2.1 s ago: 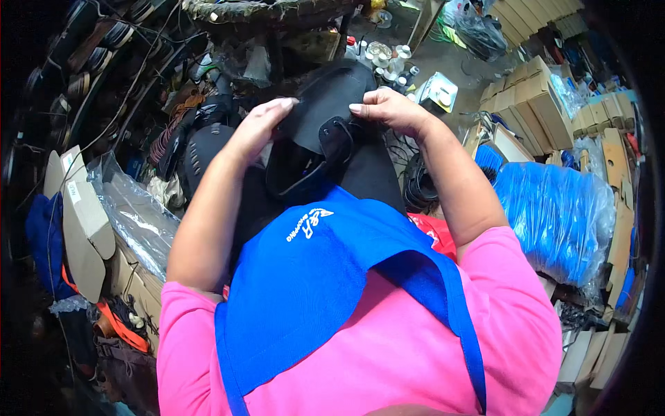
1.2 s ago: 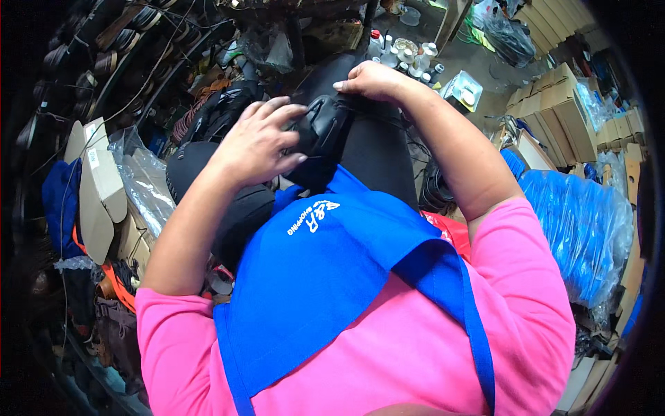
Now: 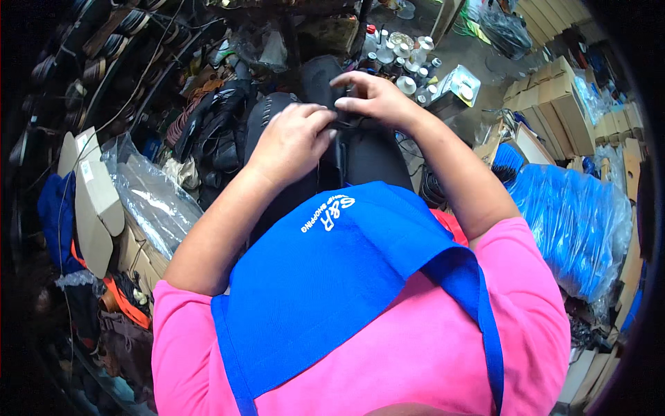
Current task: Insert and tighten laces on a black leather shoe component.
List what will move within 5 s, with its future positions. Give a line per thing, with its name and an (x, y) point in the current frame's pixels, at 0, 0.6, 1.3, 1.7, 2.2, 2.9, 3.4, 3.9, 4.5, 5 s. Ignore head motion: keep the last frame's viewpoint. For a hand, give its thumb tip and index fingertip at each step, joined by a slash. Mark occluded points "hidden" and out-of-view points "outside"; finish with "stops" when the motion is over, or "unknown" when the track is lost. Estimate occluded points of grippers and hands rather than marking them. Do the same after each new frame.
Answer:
thin black lace with needle tips: (343, 122) (354, 56) (312, 127) (302, 128) (314, 138) (321, 128) (315, 127) (325, 127) stops
left hand: (329, 135)/(331, 117) (222, 78)/(257, 36) (74, 115)/(80, 118) (40, 170)/(43, 160) (22, 240)/(21, 240) (262, 172)/(260, 164) (291, 173)/(288, 172) (306, 116)/(313, 92) (318, 113)/(329, 102) (310, 112)/(337, 107)
right hand: (339, 107)/(335, 90) (425, 114)/(418, 121) (449, 115)/(450, 108) (389, 98)/(394, 90) (564, 137)/(568, 145) (485, 87)/(481, 79) (355, 125)/(348, 117) (345, 127)/(340, 122) (344, 129)/(345, 124) (358, 115)/(351, 112)

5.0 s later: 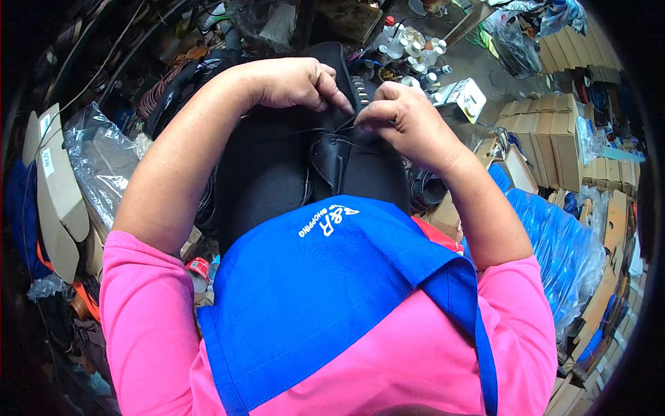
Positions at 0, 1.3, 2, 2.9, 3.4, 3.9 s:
left hand: (316, 113)/(347, 112) (329, 116)/(344, 116) (321, 115)/(320, 80) (316, 157)/(317, 148) (314, 159)/(313, 127) (258, 154)/(271, 142)
right hand: (371, 128)/(364, 122) (372, 130)/(360, 127) (366, 138)/(352, 129) (370, 139)/(349, 129) (363, 139)/(351, 128) (363, 157)/(347, 137)

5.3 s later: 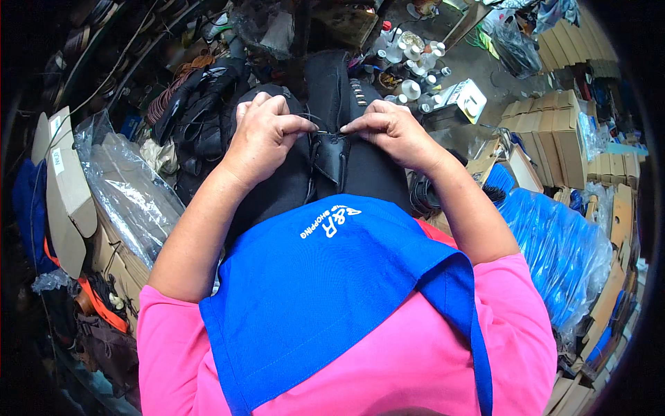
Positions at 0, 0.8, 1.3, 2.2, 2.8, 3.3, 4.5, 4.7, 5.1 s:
thin black lace with needle tips: (327, 132) (327, 133) (326, 134) (329, 134) (330, 136) (331, 134) (357, 140) (355, 139) (333, 127)
left hand: (292, 135)/(308, 129) (296, 150)/(307, 136) (300, 143)/(303, 128) (308, 137)/(305, 125) (302, 151)/(304, 141) (317, 144)/(313, 135) (309, 134)/(310, 132) stops
right hand: (359, 137)/(347, 132) (360, 146)/(347, 132) (354, 148)/(341, 124) (358, 145)/(347, 128) (358, 145)/(346, 129) (349, 141)/(340, 125) (393, 152)/(392, 152) (393, 110)/(397, 105) (360, 133)/(354, 128)

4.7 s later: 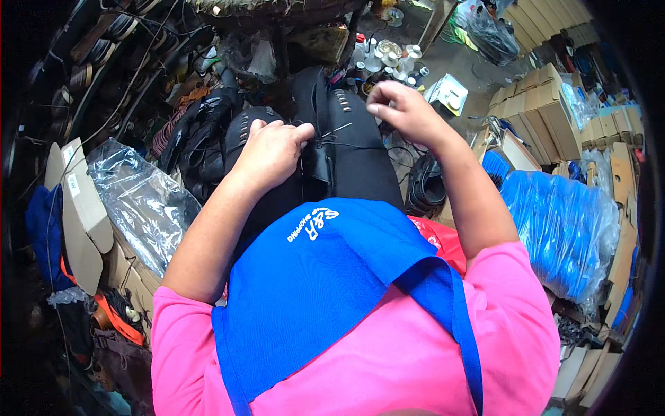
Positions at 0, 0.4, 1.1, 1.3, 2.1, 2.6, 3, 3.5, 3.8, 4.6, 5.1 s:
thin black lace with needle tips: (339, 144) (318, 136) (304, 144) (307, 150) (316, 140) (308, 141) (329, 137) (333, 136) (332, 137) stops
left hand: (298, 144)/(300, 142) (301, 144)/(304, 141) (165, 119)/(174, 117) (172, 128)/(190, 139) (223, 152)/(239, 131) (221, 158)/(213, 167) (296, 144)/(303, 114) (312, 138)/(314, 117) (316, 138)/(319, 124) (315, 140)/(330, 132) (307, 142)/(325, 134)
right hand: (369, 112)/(372, 107) (343, 137)/(337, 134) (457, 48)/(448, 55) (483, 49)/(471, 68) (405, 144)/(402, 111) (354, 130)/(373, 137) (375, 116)/(361, 105) (351, 130)/(346, 124) (349, 135)/(343, 129) (348, 147)/(342, 141) (344, 145)/(341, 144)

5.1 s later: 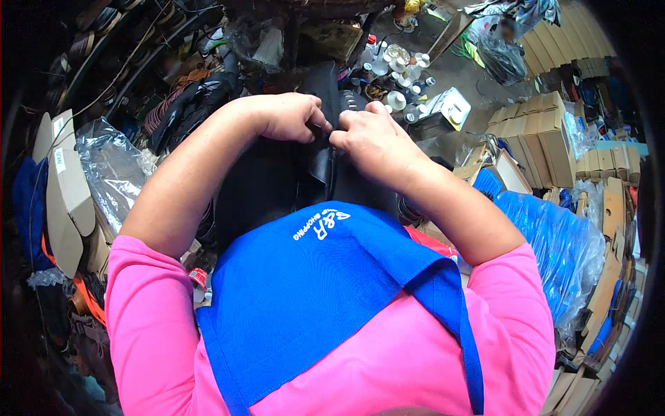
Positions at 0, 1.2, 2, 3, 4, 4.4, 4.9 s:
black leather shoe upper: (322, 133) (315, 131) (315, 131) (325, 129) (309, 133) (312, 141) (309, 134)
thin black lace with needle tips: (328, 138) (330, 137) (310, 134) (324, 140) (316, 145) (317, 147) (313, 141)
left hand: (306, 140)/(326, 133) (280, 140)/(289, 123) (200, 82)/(203, 106) (328, 191)/(314, 145) (312, 192)/(310, 148) (297, 125)/(307, 87) (286, 122)/(285, 107)
right hand: (345, 148)/(342, 147) (380, 88)/(373, 98) (399, 105)/(403, 136) (339, 101)/(351, 73) (324, 123)/(335, 121) (326, 120)/(331, 93) (319, 127)/(328, 86)

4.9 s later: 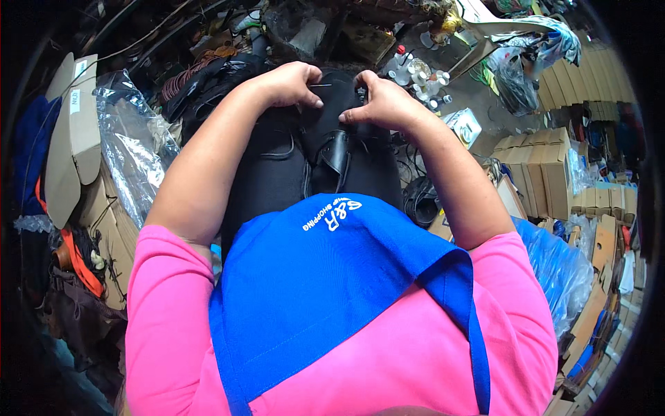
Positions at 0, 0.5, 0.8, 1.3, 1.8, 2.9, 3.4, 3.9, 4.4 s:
thin black lace with needle tips: (335, 132) (334, 132) (338, 139) (350, 140) (343, 137) (344, 136) (347, 137) (348, 136) (333, 132)
left hand: (313, 109)/(314, 95) (309, 111)/(308, 91) (336, 112)/(342, 87) (343, 126)/(343, 104) (330, 119)/(335, 102) (330, 121)/(344, 112) (324, 128)/(346, 110) (327, 127)/(348, 109) (282, 144)/(290, 122)
right hand: (346, 119)/(359, 83) (341, 121)/(351, 116) (345, 123)/(353, 95) (371, 153)/(385, 152) (372, 136)/(358, 127) (365, 133)/(355, 127) (367, 134)/(352, 127) stops

